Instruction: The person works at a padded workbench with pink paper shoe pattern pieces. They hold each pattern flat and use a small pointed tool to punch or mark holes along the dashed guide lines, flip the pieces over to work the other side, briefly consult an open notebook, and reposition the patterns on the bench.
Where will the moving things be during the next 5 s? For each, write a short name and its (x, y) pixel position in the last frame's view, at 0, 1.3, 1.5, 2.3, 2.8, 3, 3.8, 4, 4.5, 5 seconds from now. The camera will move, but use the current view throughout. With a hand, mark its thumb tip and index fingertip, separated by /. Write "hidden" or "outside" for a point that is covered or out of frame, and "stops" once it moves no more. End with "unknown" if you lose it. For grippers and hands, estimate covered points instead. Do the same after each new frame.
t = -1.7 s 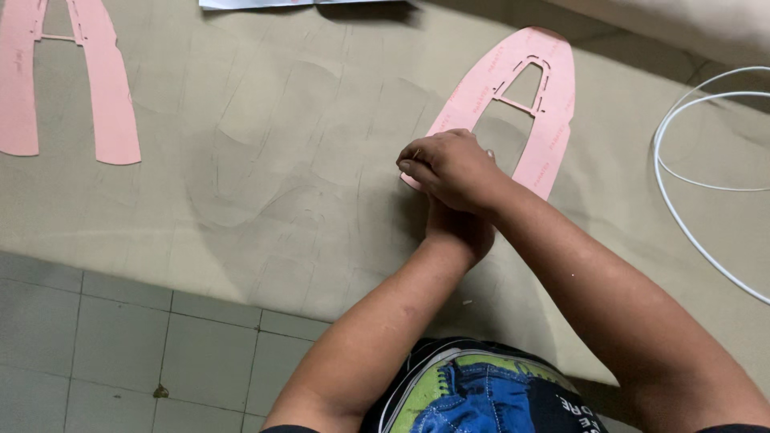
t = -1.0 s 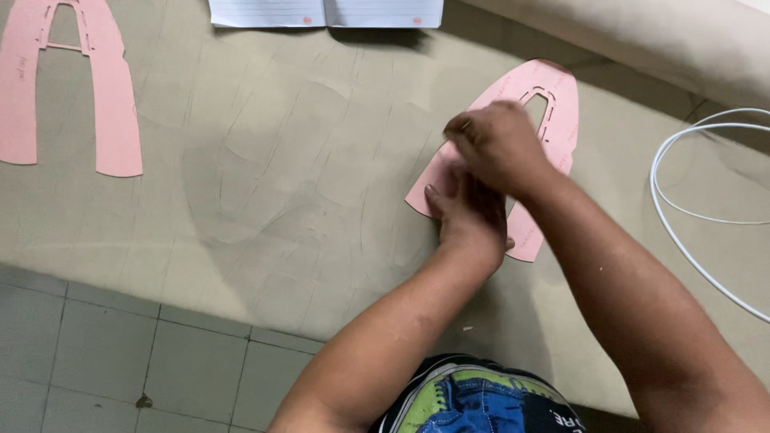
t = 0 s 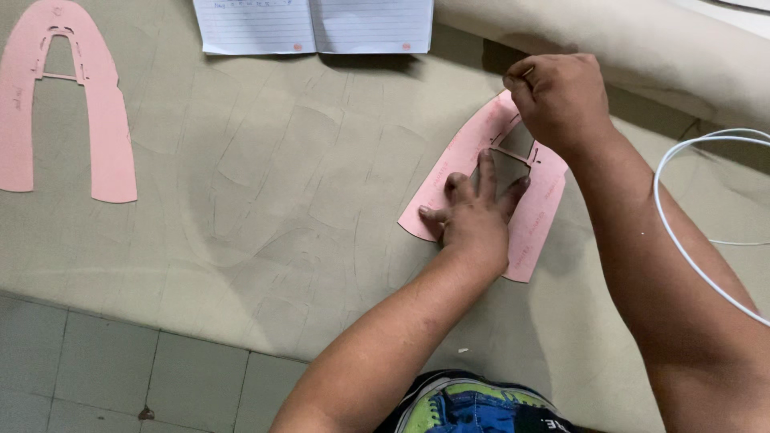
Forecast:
thin pointed marking tool: (525, 75) (556, 74) (560, 79) (585, 144) (572, 169) (565, 208) (558, 249) (547, 283) (526, 280) (509, 272)
left hand: (491, 253)/(525, 179) (485, 262)/(528, 184) (486, 267)/(527, 185) (489, 271)/(520, 183) (486, 265)/(519, 177) (487, 266)/(520, 177) (494, 262)/(526, 172) (494, 261)/(528, 172) (468, 222)/(526, 174) (473, 232)/(529, 174)
right hand: (499, 85)/(500, 84) (545, 75)/(547, 72) (555, 80)/(556, 75) (577, 145)/(574, 143) (570, 167)/(567, 164) (558, 208)/(557, 203) (555, 249)/(551, 240) (541, 284)/(538, 277) (521, 280)/(518, 274) (505, 274)/(503, 267)

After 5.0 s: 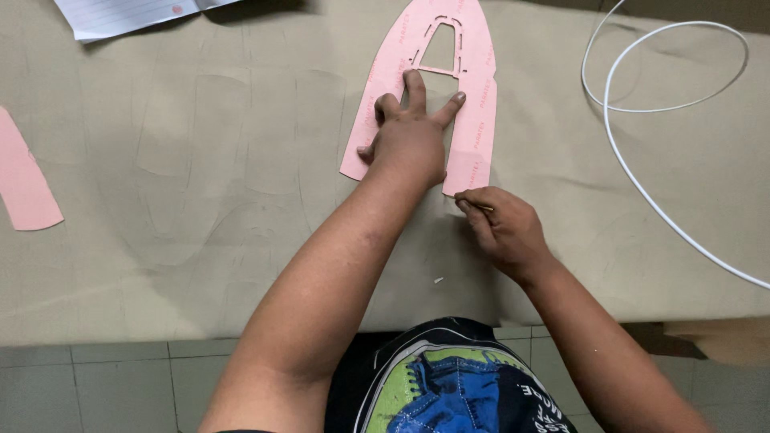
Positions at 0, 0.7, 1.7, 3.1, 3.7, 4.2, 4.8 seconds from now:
thin pointed marking tool: (470, 203) (463, 200) (478, 89) (490, 80) (478, 65) (481, 25) (475, 15)
left hand: (425, 173)/(467, 96) (415, 151)/(468, 97) (383, 115)/(397, 50) (385, 128)/(399, 60) (388, 133)/(397, 64) (392, 130)/(402, 66) (395, 133)/(405, 67)
right hand: (466, 206)/(464, 200) (458, 202)/(455, 195) (469, 89)/(474, 87) (479, 78)/(478, 79) (468, 62)/(472, 64) (476, 27)/(475, 27) (466, 13)/(469, 15)

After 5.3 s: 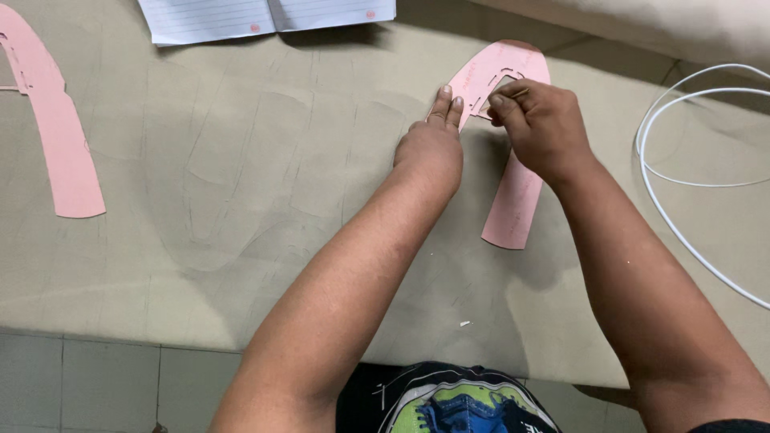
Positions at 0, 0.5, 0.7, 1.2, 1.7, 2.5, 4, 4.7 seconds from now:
thin pointed marking tool: (508, 97) (503, 110) (500, 116) (495, 116) (495, 117) (452, 203) (453, 224) (428, 229)
left hand: (430, 163)/(451, 97) (427, 158)/(452, 97) (425, 157)/(451, 95) (422, 155)/(453, 98) (419, 178)/(451, 100) (425, 144)/(458, 98) (424, 162)/(460, 96) (420, 160)/(458, 97)
right hand: (498, 96)/(496, 98) (497, 108)/(496, 110) (494, 116)/(494, 113) (490, 116)/(490, 114) (489, 115)/(490, 112) (451, 208)/(446, 201) (450, 229)/(449, 223) (420, 231)/(414, 218)

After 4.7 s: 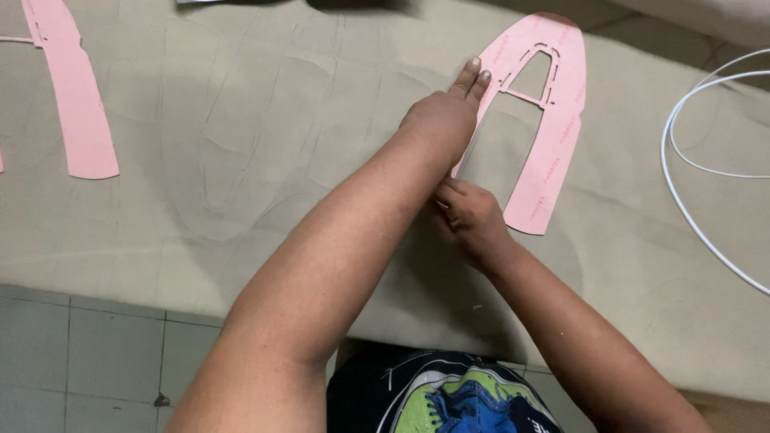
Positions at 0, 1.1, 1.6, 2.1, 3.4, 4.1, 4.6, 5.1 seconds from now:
thin pointed marking tool: (443, 206) (551, 90) (543, 71) (528, 71) (567, 36) (573, 39) (587, 48) (589, 46)
left hand: (437, 135)/(481, 68) (442, 144)/(492, 72) (442, 148)/(495, 70) (439, 170)/(492, 74) (442, 142)/(501, 80) (442, 144)/(500, 75) (439, 142)/(500, 76) (438, 149)/(502, 74)
right hand: (434, 208)/(428, 193) (549, 91)/(546, 87) (532, 71)/(533, 69) (523, 70)/(525, 68) (561, 33)/(562, 32) (568, 34)/(571, 33) (577, 47)/(580, 47) (583, 45)/(585, 46)

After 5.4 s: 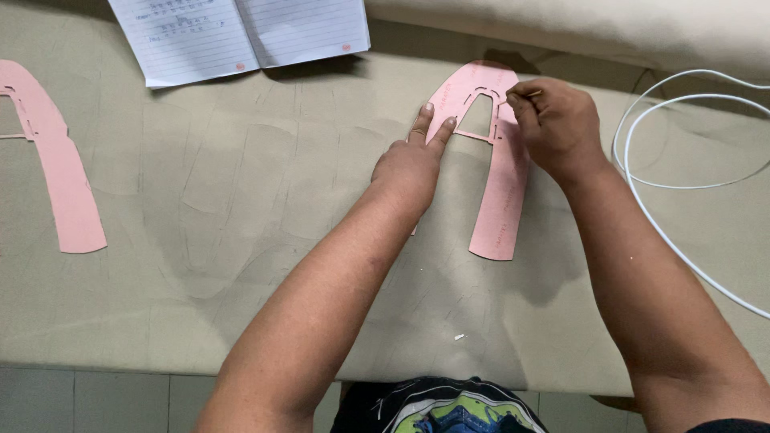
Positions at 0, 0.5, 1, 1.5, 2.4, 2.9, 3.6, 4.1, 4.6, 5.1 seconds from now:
pink U-shaped shoe pattern: (498, 144) (499, 144) (498, 144) (499, 144) (492, 144) (488, 143) (498, 136) (501, 149) (575, 323) (576, 253)
thin pointed marking tool: (520, 97) (518, 106) (513, 123) (529, 132) (477, 123) (475, 121) (540, 320) (587, 335) (603, 299) (619, 261)
left hand: (396, 201)/(449, 118) (399, 190)/(450, 114) (401, 181)/(449, 115) (398, 194)/(451, 115) (398, 221)/(435, 119) (401, 214)/(438, 119) (421, 204)/(380, 147) (430, 253)/(432, 232) (453, 291)/(464, 269) (473, 286)/(462, 246)
right hand: (512, 98)/(516, 96) (513, 106)/(515, 104) (506, 125)/(509, 123) (523, 132)/(524, 128) (474, 123)/(472, 120) (467, 119)/(467, 117) (544, 324)/(532, 309) (594, 341)/(579, 325) (599, 311)/(583, 302) (595, 265)/(602, 262)

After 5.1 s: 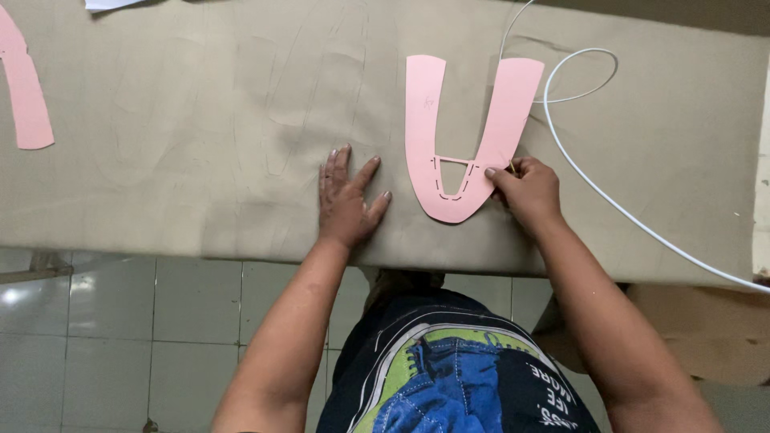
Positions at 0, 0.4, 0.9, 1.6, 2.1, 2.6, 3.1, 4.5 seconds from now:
pink U-shaped shoe pattern: (476, 164) (471, 170) (472, 170) (468, 175) (464, 173) (464, 174) (465, 176) (463, 184)
thin pointed marking tool: (513, 166) (502, 175) (510, 162) (510, 165) (503, 162) (504, 164) (505, 164) (574, 127)
left hand: (386, 197)/(375, 162) (408, 202)/(397, 154) (395, 195)/(397, 158) (403, 203)/(395, 163) (388, 191)/(394, 160) (395, 199)/(393, 162) (398, 202)/(396, 162) (403, 216)/(392, 172)
right hand: (491, 171)/(501, 172) (482, 181)/(504, 177) (492, 172)/(502, 178) (495, 175)/(498, 183) (492, 174)/(497, 184) (491, 175)/(499, 185) (493, 176)/(499, 187) (559, 130)/(574, 128)

